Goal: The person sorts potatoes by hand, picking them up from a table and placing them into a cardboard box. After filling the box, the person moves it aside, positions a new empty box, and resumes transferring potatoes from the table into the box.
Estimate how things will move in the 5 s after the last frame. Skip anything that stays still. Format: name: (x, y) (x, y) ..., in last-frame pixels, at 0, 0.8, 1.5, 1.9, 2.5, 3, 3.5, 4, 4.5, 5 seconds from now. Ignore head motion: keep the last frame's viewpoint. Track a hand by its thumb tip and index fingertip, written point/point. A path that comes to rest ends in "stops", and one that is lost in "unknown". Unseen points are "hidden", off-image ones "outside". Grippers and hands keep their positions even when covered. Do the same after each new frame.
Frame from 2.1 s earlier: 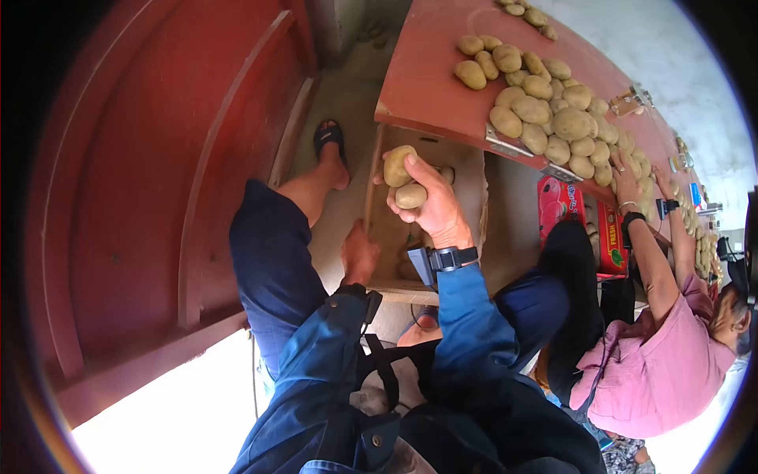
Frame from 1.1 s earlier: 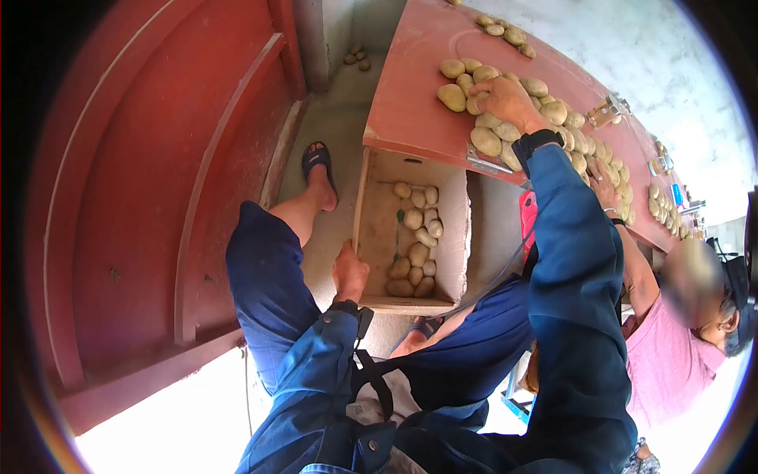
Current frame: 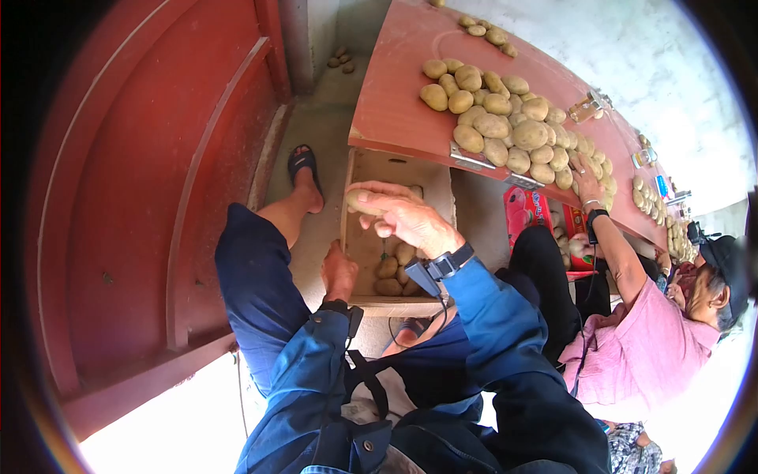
yellow oval potato: (361, 200) (491, 83) hidden hidden hidden hidden hidden hidden hidden hidden
large oblong potato: hidden hidden hidden hidden hidden hidden hidden (376, 204) (422, 118) (428, 119)
pale oval potato: hidden hidden hidden hidden hidden hidden hidden (375, 236) (433, 163) (437, 122)
right hand: (363, 196)/(351, 194) (492, 79)/(491, 70) (397, 206)/(393, 204) (411, 213)/(412, 206) (402, 241)/(409, 232) (396, 267)/(394, 257) (377, 249)/(380, 244) (371, 212)/(368, 205) (421, 137)/(438, 117) (437, 114)/(448, 109)

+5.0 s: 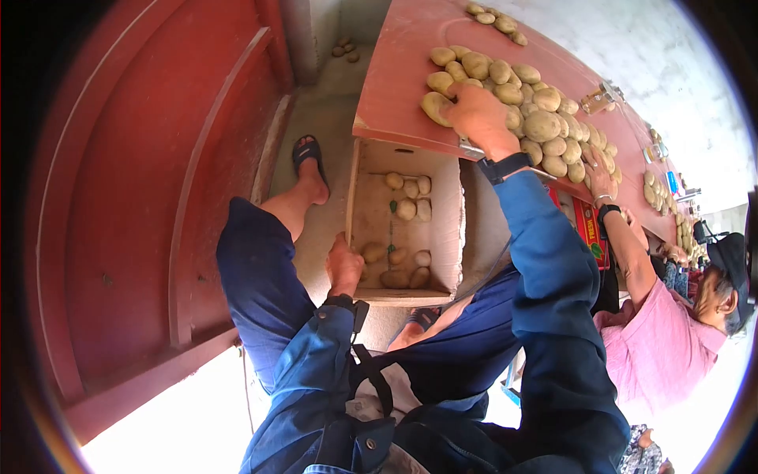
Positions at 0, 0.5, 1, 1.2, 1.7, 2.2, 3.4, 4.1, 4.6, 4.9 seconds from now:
pale oval potato: (445, 112) (447, 71) (427, 61) stops
yellow oval potato: hidden hidden hidden hidden hidden hidden hidden hidden (381, 223) (370, 199)
right hand: (445, 104)/(457, 99) (449, 60)/(444, 56) (426, 52)/(429, 41) (431, 51)/(433, 44) (382, 181)/(379, 179) (406, 208)/(412, 203) (399, 188)/(405, 171) (384, 208)/(380, 194) (373, 225)/(385, 226) (371, 223)/(377, 186)

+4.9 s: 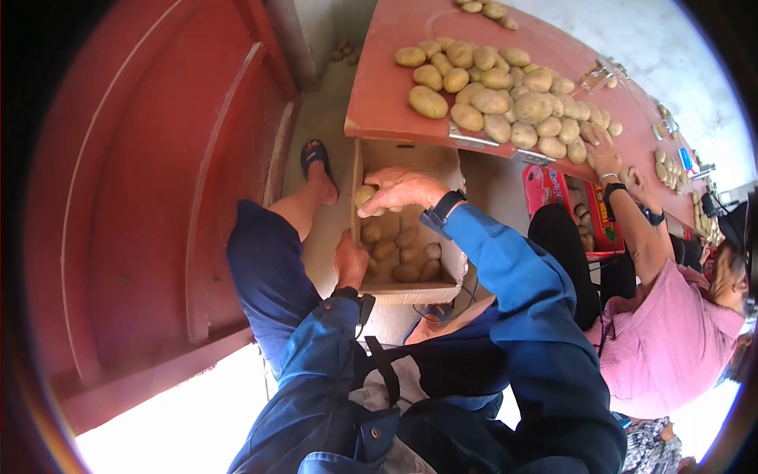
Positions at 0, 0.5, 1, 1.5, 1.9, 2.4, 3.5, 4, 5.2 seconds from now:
yellow oval potato: (365, 196) (481, 62) (526, 69) (501, 75) (484, 65) (451, 87) hidden hidden hidden
right hand: (365, 217)/(373, 183) (473, 65)/(482, 58) (526, 50)/(527, 50) (504, 52)/(512, 50) (473, 56)/(484, 47) (450, 85)/(447, 63) (404, 202)/(401, 196) (412, 214)/(408, 208) (371, 216)/(376, 214)

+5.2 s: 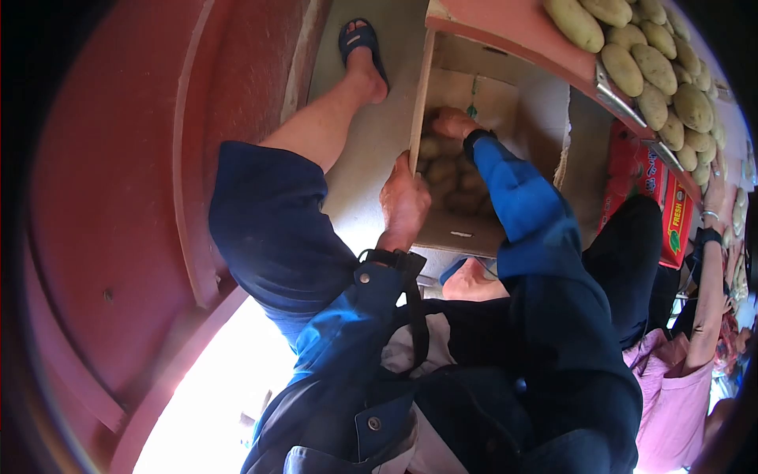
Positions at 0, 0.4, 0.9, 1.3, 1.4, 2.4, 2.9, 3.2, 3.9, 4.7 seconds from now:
tan oval potato: hidden hidden (518, 116) hidden (663, 21) hidden hidden hidden hidden hidden
round yellow potato: hidden hidden hidden hidden hidden hidden hidden (428, 135) (448, 134) (563, 52)
right hand: (430, 125)/(436, 122) (452, 162)/(458, 155) (520, 150)/(497, 100) unknown

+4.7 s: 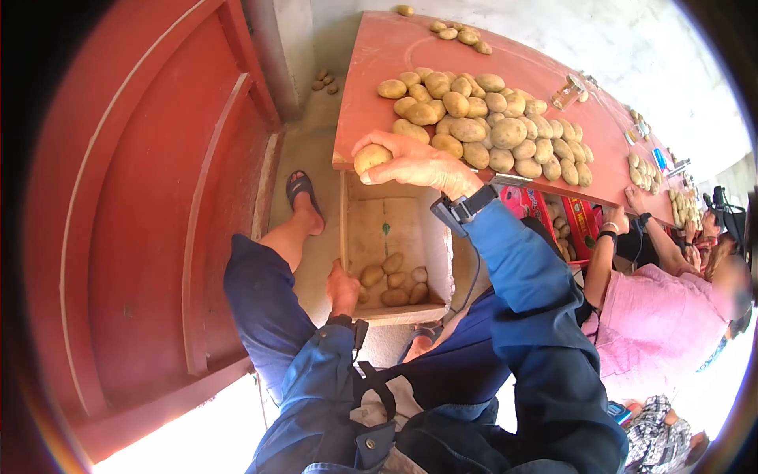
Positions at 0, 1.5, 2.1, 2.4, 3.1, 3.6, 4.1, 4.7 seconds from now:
round yellow potato: (372, 159) (380, 116) (367, 105) (367, 105) hidden hidden (373, 103) (373, 103)
long yellow potato: hidden hidden hidden hidden (370, 274) (368, 259) (366, 244) (377, 150)
right hand: (365, 180)/(358, 162) (377, 130)/(375, 100) (370, 111)/(366, 97) (372, 109)/(364, 93) (370, 244)/(367, 238) (365, 277)/(365, 275) (367, 232)/(363, 236) (370, 152)/(375, 142)

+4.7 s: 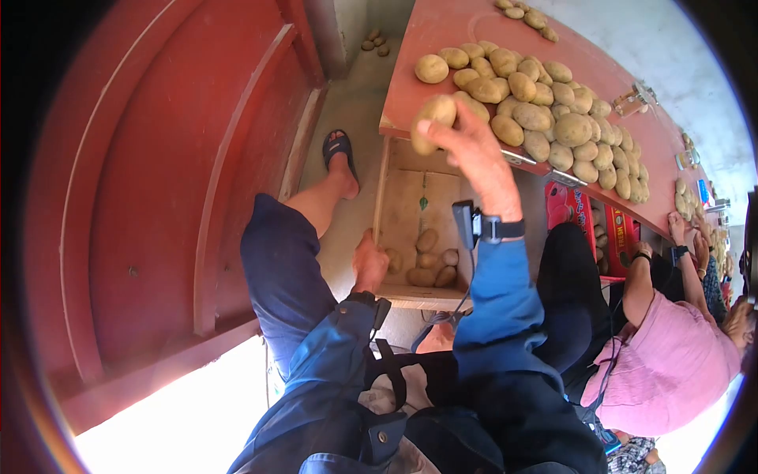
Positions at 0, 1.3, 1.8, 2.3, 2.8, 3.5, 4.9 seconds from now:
long yellow potato: (434, 121) (568, 137) (588, 150) (566, 118) (568, 109) (439, 205) (439, 205)
dusty brown potato: (507, 130) (507, 130) (507, 130) (507, 130) (507, 130) (505, 129) (517, 142)
left hand: (378, 248)/(375, 231) (379, 250)/(372, 236) (384, 267)/(370, 242) (381, 269)/(368, 245) (378, 272)/(371, 248) (374, 275)/(371, 243) (375, 274)/(372, 241)
right hand: (428, 122)/(433, 112) (561, 141)/(567, 125) (585, 147)/(594, 136) (561, 132)/(578, 111) (597, 118)/(570, 104) (527, 148)/(525, 132) (538, 171)/(531, 140)

